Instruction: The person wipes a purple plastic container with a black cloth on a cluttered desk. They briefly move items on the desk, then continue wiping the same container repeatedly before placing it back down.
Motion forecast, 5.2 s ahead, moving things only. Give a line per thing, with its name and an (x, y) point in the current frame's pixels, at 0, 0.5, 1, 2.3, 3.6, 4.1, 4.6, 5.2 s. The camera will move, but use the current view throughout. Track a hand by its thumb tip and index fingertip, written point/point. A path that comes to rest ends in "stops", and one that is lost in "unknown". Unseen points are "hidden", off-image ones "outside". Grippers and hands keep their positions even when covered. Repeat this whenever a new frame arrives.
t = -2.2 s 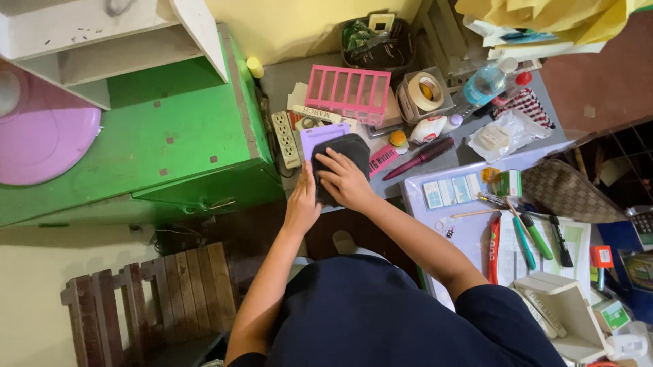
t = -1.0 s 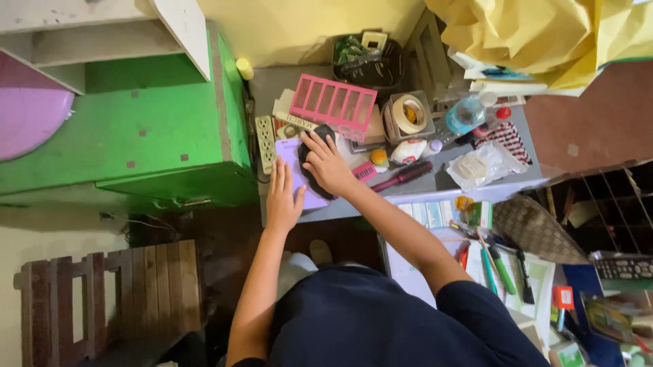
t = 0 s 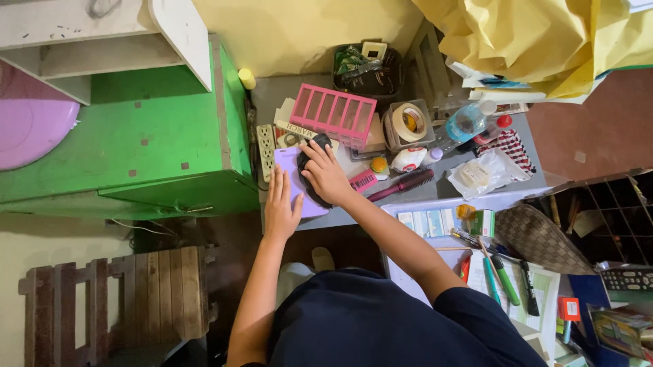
left hand: (303, 193)/(288, 171) (302, 193)/(288, 171) (303, 194)/(288, 172) (304, 195)/(287, 170) (315, 206)/(290, 171) (309, 217)/(289, 167) stops
right hand: (299, 172)/(307, 171) (299, 172)/(306, 171) (299, 172)/(307, 171) (296, 171)/(304, 168) (289, 168)/(282, 146) (300, 154)/(300, 138) stops

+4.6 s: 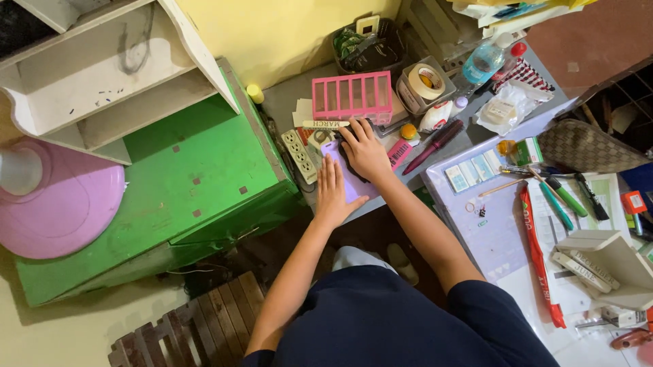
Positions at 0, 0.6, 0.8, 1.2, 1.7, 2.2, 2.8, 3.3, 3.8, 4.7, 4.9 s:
black cloth: (355, 151) (358, 150) (358, 149) (358, 148) (365, 155) (368, 171) (351, 142) (392, 187) (388, 178) (377, 167) (370, 158)
left hand: (368, 200)/(336, 160) (367, 200)/(338, 160) (367, 200)/(338, 161) (368, 198)/(337, 160) (360, 181)/(333, 160) (357, 174)/(327, 160) (361, 174)/(329, 156) (373, 179)/(350, 154) (373, 203)/(355, 154) (379, 202)/(351, 159) (360, 206)/(354, 162)
right hand: (342, 143)/(339, 128) (341, 142)/(339, 128) (341, 143)/(339, 129) (341, 143)/(339, 128) (348, 182)/(339, 159) (367, 184)/(357, 169) (333, 127)/(333, 129) (376, 129)/(365, 131) (381, 149)/(369, 150) (381, 166)/(376, 160) (371, 146)/(364, 143)

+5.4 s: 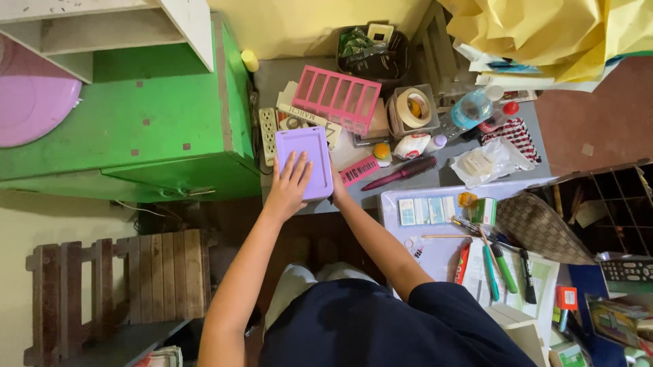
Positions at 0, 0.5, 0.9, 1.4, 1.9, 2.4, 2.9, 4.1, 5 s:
black cloth: (333, 188) (333, 177) (315, 178) (311, 135) (311, 158) (302, 161) (298, 145) (304, 134) (291, 172)
left hand: (301, 203)/(312, 163) (302, 196)/(307, 163) (294, 179)/(284, 155) (311, 188)/(287, 158) (309, 199)/(280, 157) (304, 191)/(277, 160) (311, 197)/(285, 160) (307, 131)/(302, 120) (292, 189)/(282, 161)
right hand: (326, 154)/(320, 158) (337, 184)/(330, 184) (313, 182)/(305, 162) (295, 125)/(296, 103) (290, 182)/(283, 155) (288, 169)/(287, 140) (285, 144)/(290, 117) (321, 181)/(312, 157) (325, 185)/(316, 160)

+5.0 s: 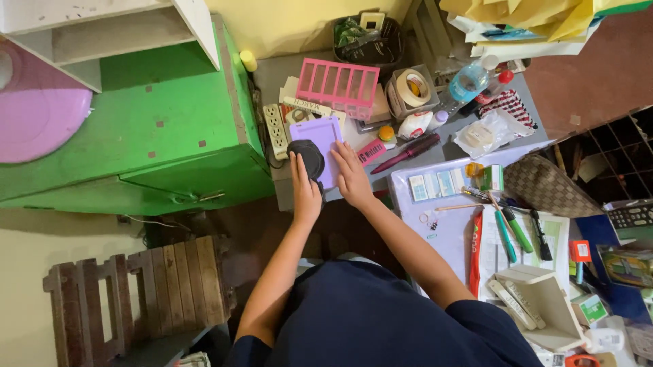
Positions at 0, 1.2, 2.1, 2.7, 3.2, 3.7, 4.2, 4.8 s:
black cloth: (307, 163) (309, 126) (313, 163) (303, 124) (303, 157) (313, 154) (320, 157) (313, 133)
left hand: (309, 180)/(298, 154) (319, 124)/(316, 104) (321, 181)/(309, 161) (305, 133)/(286, 114) (306, 163)/(289, 147) (329, 175)/(321, 149) (296, 168)/(285, 150) (318, 183)/(304, 159)
right hand: (340, 173)/(330, 149) (325, 169)/(328, 144) (333, 170)/(327, 150) (334, 169)/(327, 149) (334, 168)/(328, 148) (346, 158)/(334, 140) (297, 182)/(296, 153) (287, 144)/(285, 118)

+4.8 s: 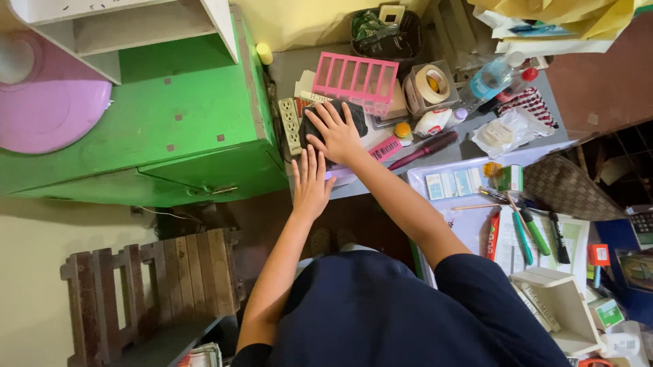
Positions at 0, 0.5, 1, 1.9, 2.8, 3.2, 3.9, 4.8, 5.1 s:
black cloth: (333, 126) (328, 122) (347, 153) (331, 120) (337, 128) (346, 151) (346, 134) (330, 131) (334, 128)
right hand: (306, 137)/(304, 111) (316, 113)/(313, 94) (347, 165)/(339, 142) (317, 118)/(316, 96) (340, 122)/(333, 98) (353, 153)/(350, 120) (346, 128)/(347, 101) (316, 125)/(316, 116) (316, 129)/(305, 112)

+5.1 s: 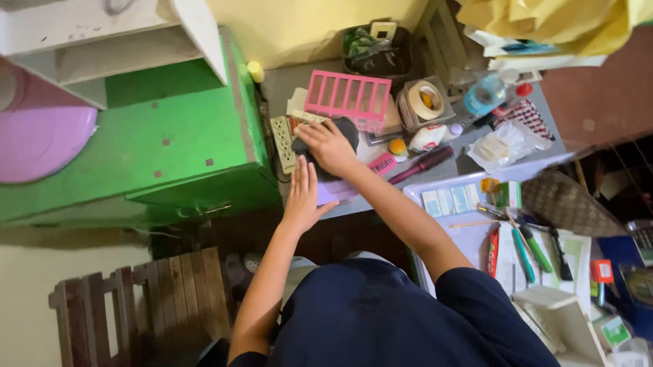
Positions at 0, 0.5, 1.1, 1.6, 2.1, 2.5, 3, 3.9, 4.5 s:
black cloth: (326, 146) (405, 189) (558, 307) (560, 341) (540, 328) (539, 330) (554, 355) (550, 346) (551, 332)
left hand: (339, 202)/(313, 163) (387, 202)/(387, 159) (498, 274)/(526, 253) (524, 328)/(565, 314) (516, 291)/(565, 296) (503, 291)/(553, 292) (527, 305)/(563, 298) (518, 294)/(561, 297) (522, 294)/(569, 292)
right hand: (308, 148)/(296, 131) (407, 180)/(406, 158) (569, 311)/(589, 300) (563, 340)/(588, 344) (543, 316)/(560, 332) (545, 313)/(555, 320) outside/(576, 362) (569, 344)/(564, 348) (565, 318)/(558, 324)

